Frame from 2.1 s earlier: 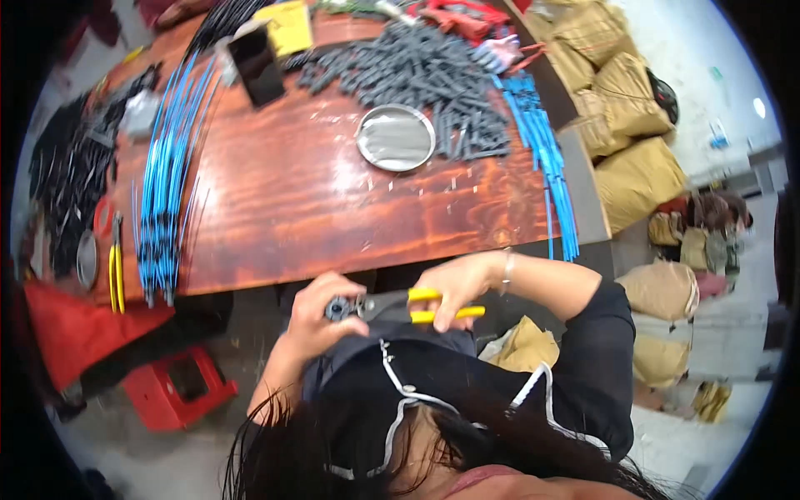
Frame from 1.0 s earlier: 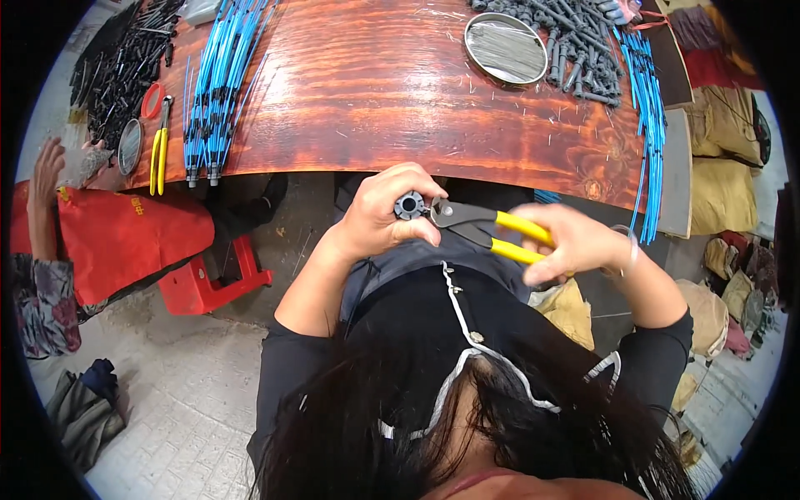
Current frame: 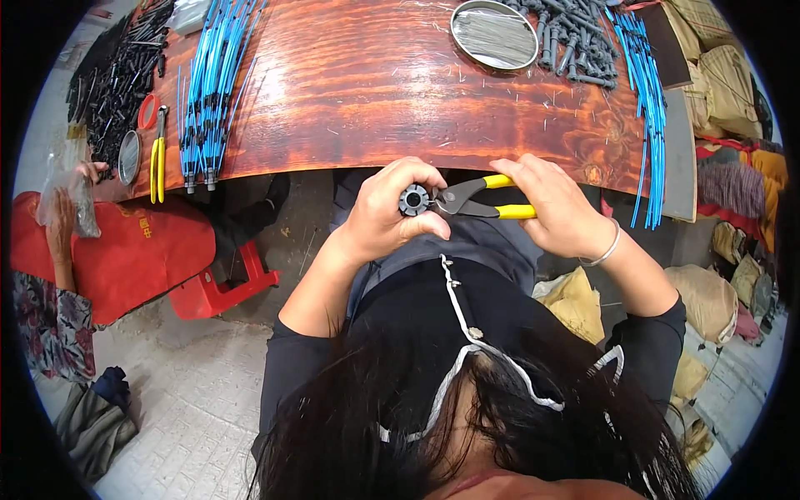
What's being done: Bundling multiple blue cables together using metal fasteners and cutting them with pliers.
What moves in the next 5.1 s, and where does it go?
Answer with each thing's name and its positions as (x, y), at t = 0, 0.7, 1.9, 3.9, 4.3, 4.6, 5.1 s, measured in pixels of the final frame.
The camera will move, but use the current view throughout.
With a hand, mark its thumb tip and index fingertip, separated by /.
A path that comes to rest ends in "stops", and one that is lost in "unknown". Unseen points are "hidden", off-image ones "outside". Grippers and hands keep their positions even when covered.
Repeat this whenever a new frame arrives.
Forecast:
yellow-handled pliers: (490, 197) (487, 199) (476, 209) (472, 238) (475, 238) (473, 232) (480, 237)
bundle of blue umbrella ribs: (415, 200) (417, 202) (390, 198) (386, 223) (388, 215) (384, 210) (392, 217)
left hand: (451, 249)/(437, 183) (451, 243)/(430, 188) (443, 242)/(409, 163) (426, 267)/(422, 210) (425, 254)/(425, 208) (420, 266)/(421, 198) (425, 277)/(433, 212)
right hand: (528, 208)/(502, 164) (500, 205)/(513, 193) (502, 224)/(496, 205) (505, 275)/(495, 238) (512, 278)/(494, 247) (508, 240)/(504, 254) (503, 221)/(505, 264)

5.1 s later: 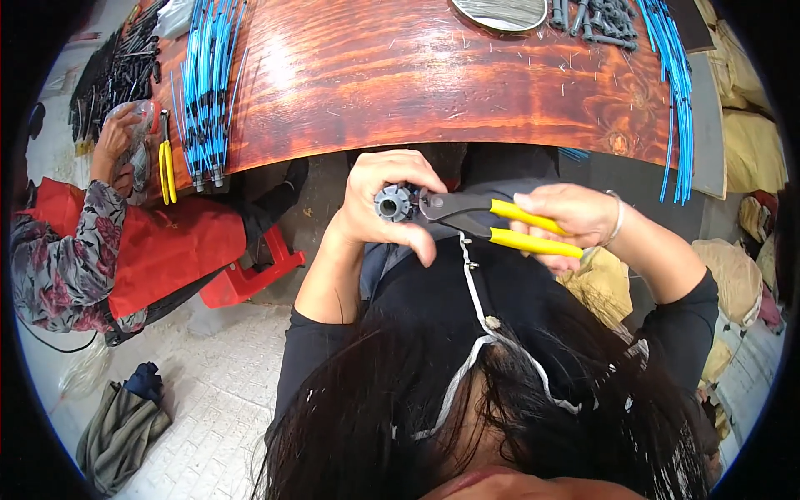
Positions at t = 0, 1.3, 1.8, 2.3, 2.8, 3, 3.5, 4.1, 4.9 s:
yellow-handled pliers: (491, 220) (499, 190) (565, 85) (591, 79) stops
bundle of blue umbrella ribs: (395, 203) (397, 195) (288, 200) (478, 128) (455, 159) (428, 186) (437, 179) (437, 162) (456, 155)
left hand: (435, 264)/(440, 194) (458, 229)/(425, 179) (137, 228)/(146, 223) (231, 161)/(244, 163) (375, 165)/(386, 140) (419, 219)/(418, 181) (422, 215)/(418, 192) (426, 199)/(426, 168) (450, 175)/(434, 154)
right hand: (518, 200)/(522, 246) (513, 216)/(530, 202) (577, 106)/(590, 87) (489, 137)/(475, 81) (452, 210)/(449, 178) (440, 214)/(438, 186) (439, 204)/(434, 179) (446, 206)/(432, 144) (446, 182)/(448, 172)

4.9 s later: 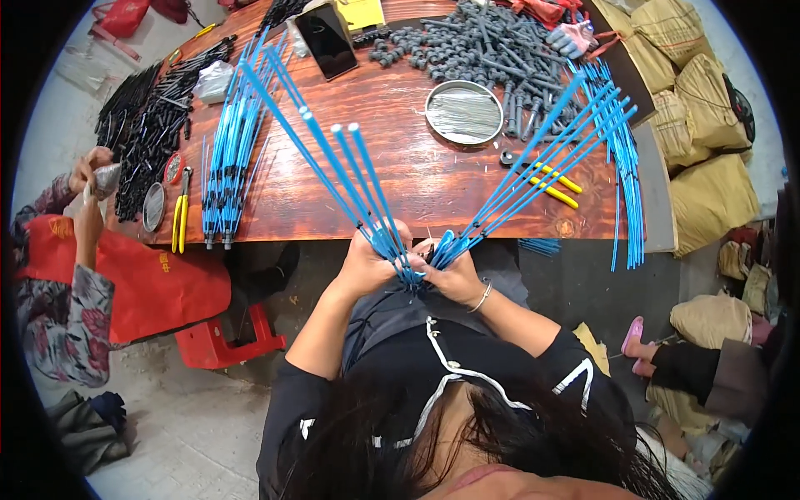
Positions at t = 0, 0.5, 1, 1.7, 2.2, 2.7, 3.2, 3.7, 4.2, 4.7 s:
bundle of blue umbrella ribs: (422, 245) (517, 208) (537, 211) (559, 215) (549, 199) (531, 194) (523, 213) (523, 202) (524, 199) (518, 208)
gray plastic umbrella runner: hidden hidden hidden (389, 142) (357, 161) (348, 184) (349, 244) (360, 244) (377, 238) (351, 241)
left hand: (416, 261)/(405, 243) (443, 156)/(455, 143) (500, 81)/(499, 79) (384, 170)/(386, 162) (352, 149)/(327, 143) (349, 191)/(343, 172) (351, 255)/(351, 235) (363, 243)/(358, 224) (378, 228)/(374, 209) (351, 229)/(338, 203)
right hand: (414, 267)/(416, 260) (512, 225)/(508, 211) unknown

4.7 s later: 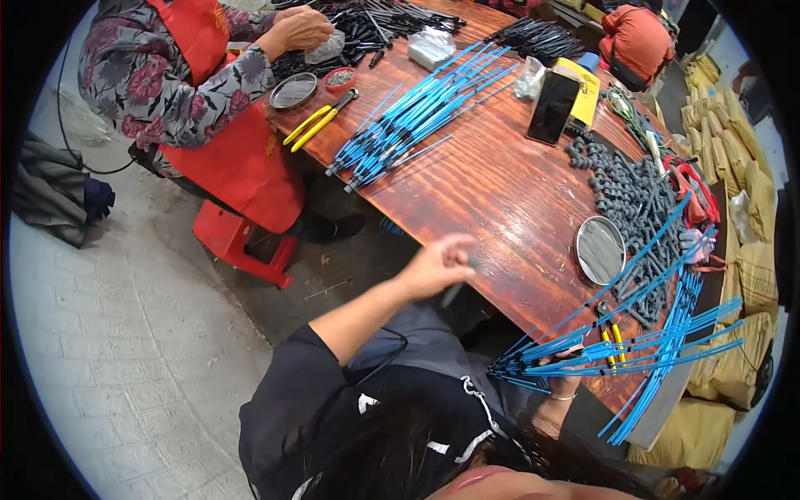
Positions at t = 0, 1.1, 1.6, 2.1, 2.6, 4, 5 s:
bundle of blue umbrella ribs: (585, 350) (594, 358) (587, 356) (588, 353) (585, 357) (511, 359) (508, 364)
gray plastic umbrella runner: (460, 278) (317, 115) (564, 283) (471, 189) (577, 278) (511, 346) (502, 349)
left hand: (470, 270)/(473, 241) (315, 122)/(314, 110) (552, 279)/(570, 272) (478, 202)/(482, 188) (568, 281)/(580, 270) (505, 344)/(517, 335) (489, 352)/(518, 339)
right hand: (565, 367)/(563, 354) (573, 359)/(570, 362) (565, 363)/(558, 354) (553, 369)/(554, 361) (549, 373)/(548, 360) (518, 362)/(514, 349) (504, 361)/(507, 343)

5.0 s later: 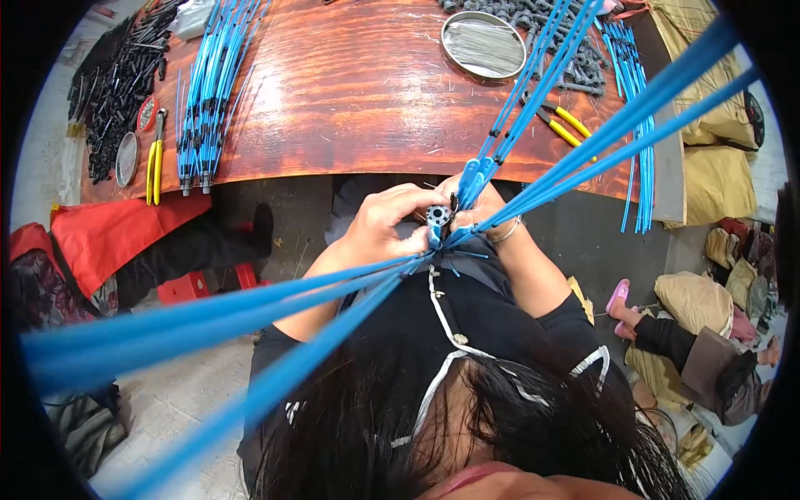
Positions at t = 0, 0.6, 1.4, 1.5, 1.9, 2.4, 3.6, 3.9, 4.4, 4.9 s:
bundle of blue umbrella ribs: (458, 227) (460, 223) (440, 169) (438, 156) (380, 161) (385, 176) (375, 198) (379, 199) (394, 194) (388, 173)
gray plastic umbrella runner: (439, 216) (437, 214) (437, 194) (439, 162) (379, 186) (382, 189) (377, 205) (379, 203) (384, 190) (380, 197)
left hand: (426, 229)/(444, 197) (437, 234)/(446, 203) (421, 191)/(423, 139) (402, 157)/(389, 129) (386, 199)/(368, 177) (377, 199)/(375, 182) (382, 216)/(372, 190) (384, 215)/(374, 186) (380, 201)/(359, 165) (380, 201)/(367, 187)
right hand: (451, 227)/(445, 204) (455, 237)/(437, 214) (436, 222)/(426, 199) (430, 195)/(432, 177) (374, 204)/(389, 184) (398, 211)/(385, 183) (394, 210)/(396, 210) (392, 211)/(391, 205) (397, 201)/(394, 195) (391, 204)/(388, 195)

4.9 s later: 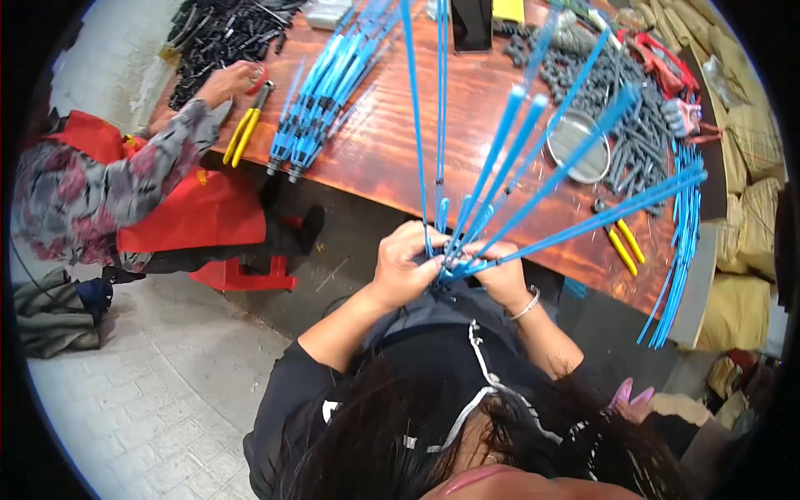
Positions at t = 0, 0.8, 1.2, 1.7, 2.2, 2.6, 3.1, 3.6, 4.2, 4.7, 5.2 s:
yellow-handled pliers: (618, 232) (618, 232) (618, 232) (621, 233) (488, 278) (484, 279) (484, 307) (481, 302) (486, 296) (497, 287) (509, 282)
bundle of blue umbrella ribs: (468, 237) (464, 245) (472, 244) (449, 233) (422, 255) (427, 260) (429, 268) (427, 262) (431, 266) (458, 271) (468, 264)
gray plastic umbrella runner: (454, 255) (447, 249) (444, 257) (441, 244) (420, 257) (424, 261) (426, 267) (424, 260) (428, 264) (448, 270) (458, 267)
left hand: (455, 260)/(448, 244) (457, 260)/(450, 246) (457, 259)/(453, 252) (459, 254)/(458, 244) (448, 280)/(444, 251) (452, 290)/(452, 257) (447, 306)/(448, 272) (442, 296)/(448, 266) (454, 300)/(450, 264) (476, 302)/(460, 266) (486, 296)/(469, 262)
right hand: (459, 264)/(458, 255) (467, 255)/(463, 238) (482, 268)/(488, 262) (629, 256)/(633, 246) (507, 300)/(497, 266) (504, 297)/(492, 265) (491, 337)/(481, 337) (494, 341)/(486, 327) (505, 304)/(500, 302) (516, 303)/(505, 274) (515, 291)/(517, 283)

